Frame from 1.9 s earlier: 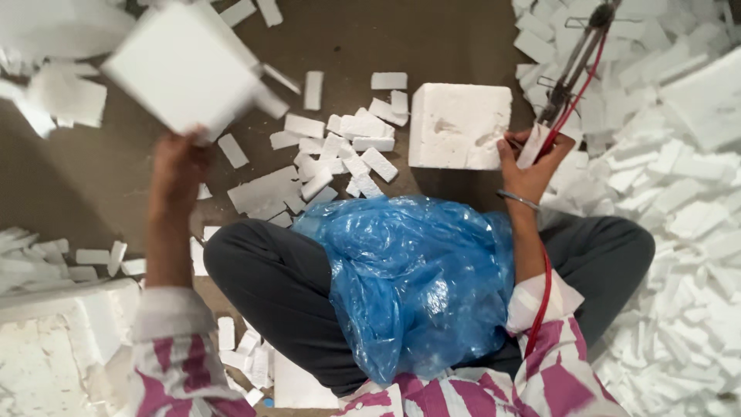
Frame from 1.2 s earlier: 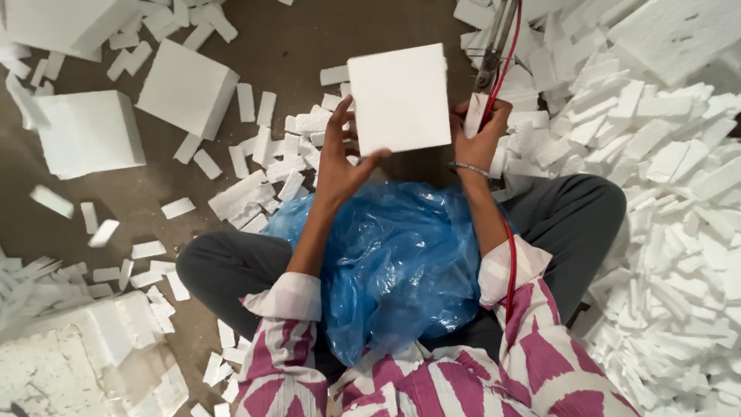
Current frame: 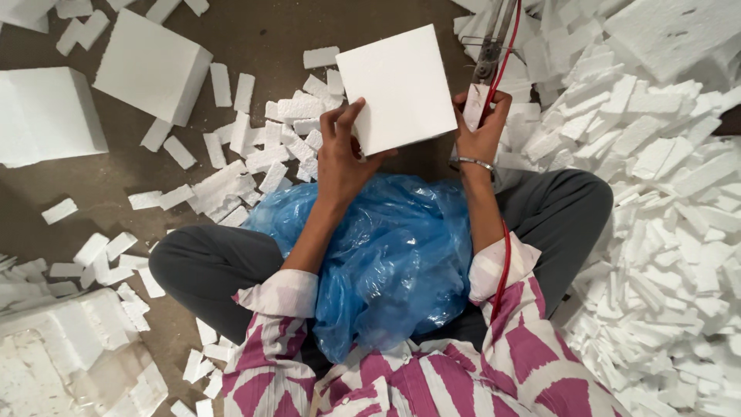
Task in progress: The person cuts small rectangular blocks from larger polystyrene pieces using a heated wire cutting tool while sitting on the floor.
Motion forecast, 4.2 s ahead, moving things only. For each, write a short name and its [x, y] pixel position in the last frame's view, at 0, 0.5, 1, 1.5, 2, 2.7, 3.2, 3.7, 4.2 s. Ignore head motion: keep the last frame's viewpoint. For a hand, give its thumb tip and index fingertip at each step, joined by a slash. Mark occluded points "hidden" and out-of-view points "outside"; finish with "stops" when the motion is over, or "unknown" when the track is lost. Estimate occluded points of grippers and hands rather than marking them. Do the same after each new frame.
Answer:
hot wire cutter with red cable: [489, 58] [504, 50] [448, 93] [438, 100] [421, 107] [389, 116] [391, 113] [533, 6] [517, 16]
white polystyrene block: [396, 90] [396, 91] [396, 97] [389, 94] [390, 95] [386, 97] [389, 96] [395, 109] [397, 87]
left hand: [394, 151]/[358, 100] [396, 147]/[361, 102] [396, 152]/[363, 103] [394, 150]/[362, 100] [390, 151]/[358, 103] [386, 154]/[355, 109] [387, 154]/[358, 110] [374, 153]/[365, 123] [367, 143]/[335, 114]
right hand: [448, 105]/[479, 94] [478, 102]/[494, 98] [453, 158]/[465, 146] [443, 155]/[455, 144] [427, 163]/[438, 155] [399, 175]/[408, 165] [401, 179]/[412, 170] [473, 70]/[517, 56] [457, 77]/[499, 67]

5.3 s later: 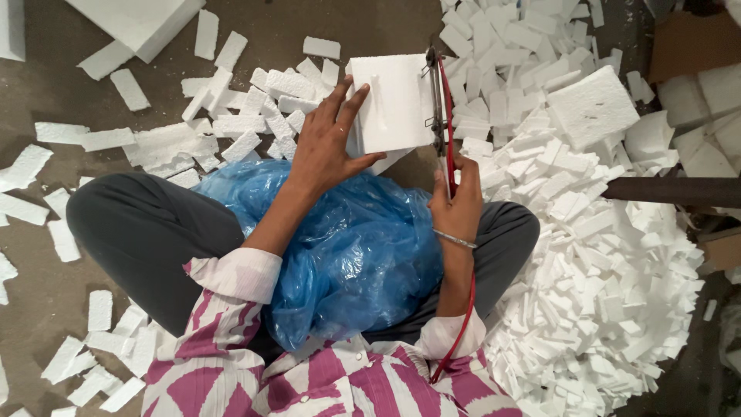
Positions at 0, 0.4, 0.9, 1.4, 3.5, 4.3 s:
hot wire cutter with red cable: [441, 116] [434, 120] [412, 119] [389, 122] [432, 66] [476, 88]
white polystyrene block: [133, 17] [133, 17] [133, 17] [133, 17] [133, 17] outside
pitted, worn polystyrene block: [388, 160] [388, 160] [388, 160] [388, 160] [361, 92] [374, 84]
left hand: [382, 158]/[363, 85] [369, 160]/[365, 89] stops
right hand: [438, 170]/[449, 159] [429, 171]/[439, 164] [409, 174]/[420, 167] [388, 176]/[399, 172] [365, 124]/[410, 117] [413, 102]/[451, 110]

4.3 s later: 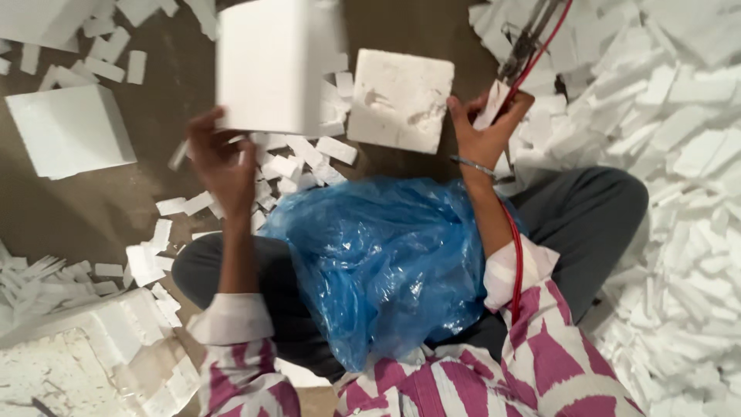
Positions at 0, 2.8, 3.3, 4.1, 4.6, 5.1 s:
hot wire cutter with red cable: [523, 52] [485, 153] [500, 110] [455, 117] [447, 124] [433, 123]
white polystyrene block: [276, 67] [397, 141] [390, 121] [384, 119] [378, 127] [365, 131]
left hand: [247, 135]/[223, 114] [379, 170]/[350, 136] [385, 169]/[350, 135] [390, 165]/[360, 133] stops
right hand: [449, 101]/[500, 91] [451, 135]/[485, 132] [457, 137]/[490, 130] [459, 183]/[476, 170] [448, 179]/[463, 170] [435, 179]/[448, 171]

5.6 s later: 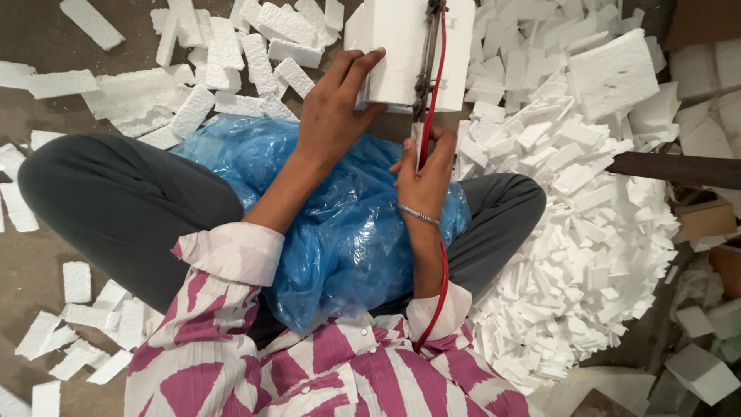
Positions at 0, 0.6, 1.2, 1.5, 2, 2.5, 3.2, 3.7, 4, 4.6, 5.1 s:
hot wire cutter with red cable: [426, 75] [402, 74] [560, 67] [555, 34] [533, 47] [483, 54] [458, 61] [431, 63] [417, 62] [454, 44] [543, 21]
white polystyrene block: [419, 52] [422, 51] [439, 64] [434, 62] [435, 32] [423, 38] [423, 35] [421, 36] [419, 35] stops
left hand: [381, 107]/[379, 49] [379, 106]/[380, 50] [374, 99]/[390, 64] [375, 74]/[378, 42] [390, 102]/[394, 50] [382, 106]/[387, 57] [382, 103]/[386, 55] [383, 104]/[377, 54] [383, 104]/[376, 53] [379, 103]/[377, 53] [372, 96]/[354, 35]
right hand: [408, 137]/[424, 130] [390, 138]/[405, 128] [513, 114]/[532, 113] [503, 65]/[530, 73] [506, 101]/[519, 102] [468, 125]/[480, 116] [441, 125]/[455, 117] [420, 129]/[434, 118] [406, 128]/[420, 117] [428, 133]/[446, 122] [464, 69]/[498, 76]

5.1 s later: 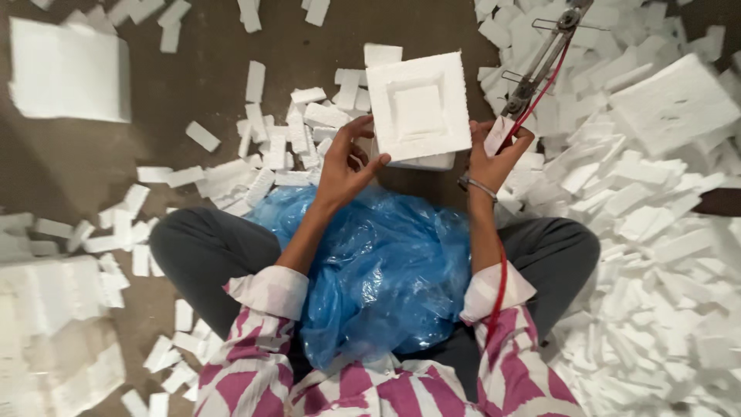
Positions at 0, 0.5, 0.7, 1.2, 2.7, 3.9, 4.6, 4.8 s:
hot wire cutter with red cable: [535, 75] [535, 108] [525, 98] [518, 111] [520, 108] [505, 109] [479, 131] [469, 132]
white polystyrene block: [419, 107] [143, 183] hidden hidden hidden hidden hidden hidden
white polystyrene block: [70, 72] [70, 72] [70, 72] [42, 56] [406, 110] [408, 113] [414, 116] [415, 117]
left hand: [388, 159]/[369, 116] [117, 162]/[127, 137] outside [63, 98]/outside [386, 170]/[372, 106] [392, 166]/[380, 117] [397, 168]/[383, 121] [398, 171]/[384, 123]
right hand: [472, 125]/[507, 125] [475, 142]/[488, 143] [467, 137]/[476, 145] [448, 153]/[466, 155] [456, 140]/[471, 148] [455, 146]/[466, 147] [460, 192]/[472, 190] [451, 197]/[465, 191]

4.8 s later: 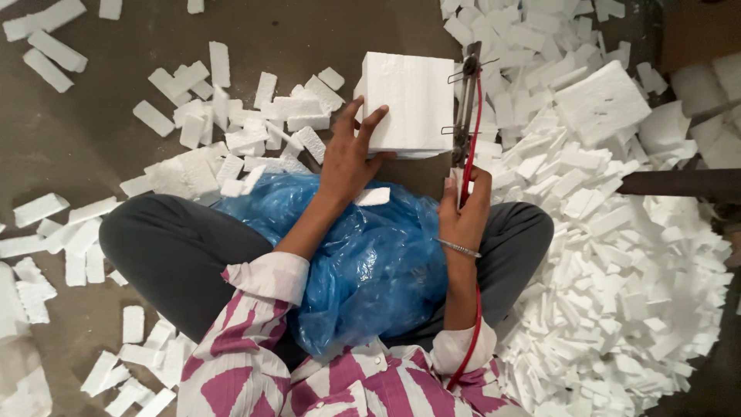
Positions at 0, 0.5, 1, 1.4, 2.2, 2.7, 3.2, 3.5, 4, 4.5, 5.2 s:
hot wire cutter with red cable: [465, 116] [448, 126] [437, 118] [422, 118] [400, 118] [406, 111] [511, 75] [512, 77] [473, 107] [444, 112] [420, 114]
white polystyrene block: [406, 102] [404, 101] [407, 99] [407, 98] [409, 99] [407, 99] [416, 117] [408, 96] [412, 100] [407, 98] [403, 100]
left hand: [391, 155]/[382, 106] [392, 155]/[385, 104] [389, 151]/[377, 100] [389, 153]/[374, 99] [388, 152]/[374, 100] [386, 151]/[374, 101] [364, 142]/[377, 108] [373, 131]/[350, 86] [388, 153]/[376, 91] [389, 155]/[373, 91] [388, 155]/[369, 92]
right hand: [449, 177]/[460, 171] [439, 175]/[453, 167] [423, 166]/[435, 164] [411, 168]/[421, 165] [393, 172]/[404, 157] [402, 176]/[411, 165] [465, 101]/[492, 101] [458, 109]/[487, 112] [460, 164]/[468, 160] [442, 164]/[452, 157] [416, 165]/[424, 160]

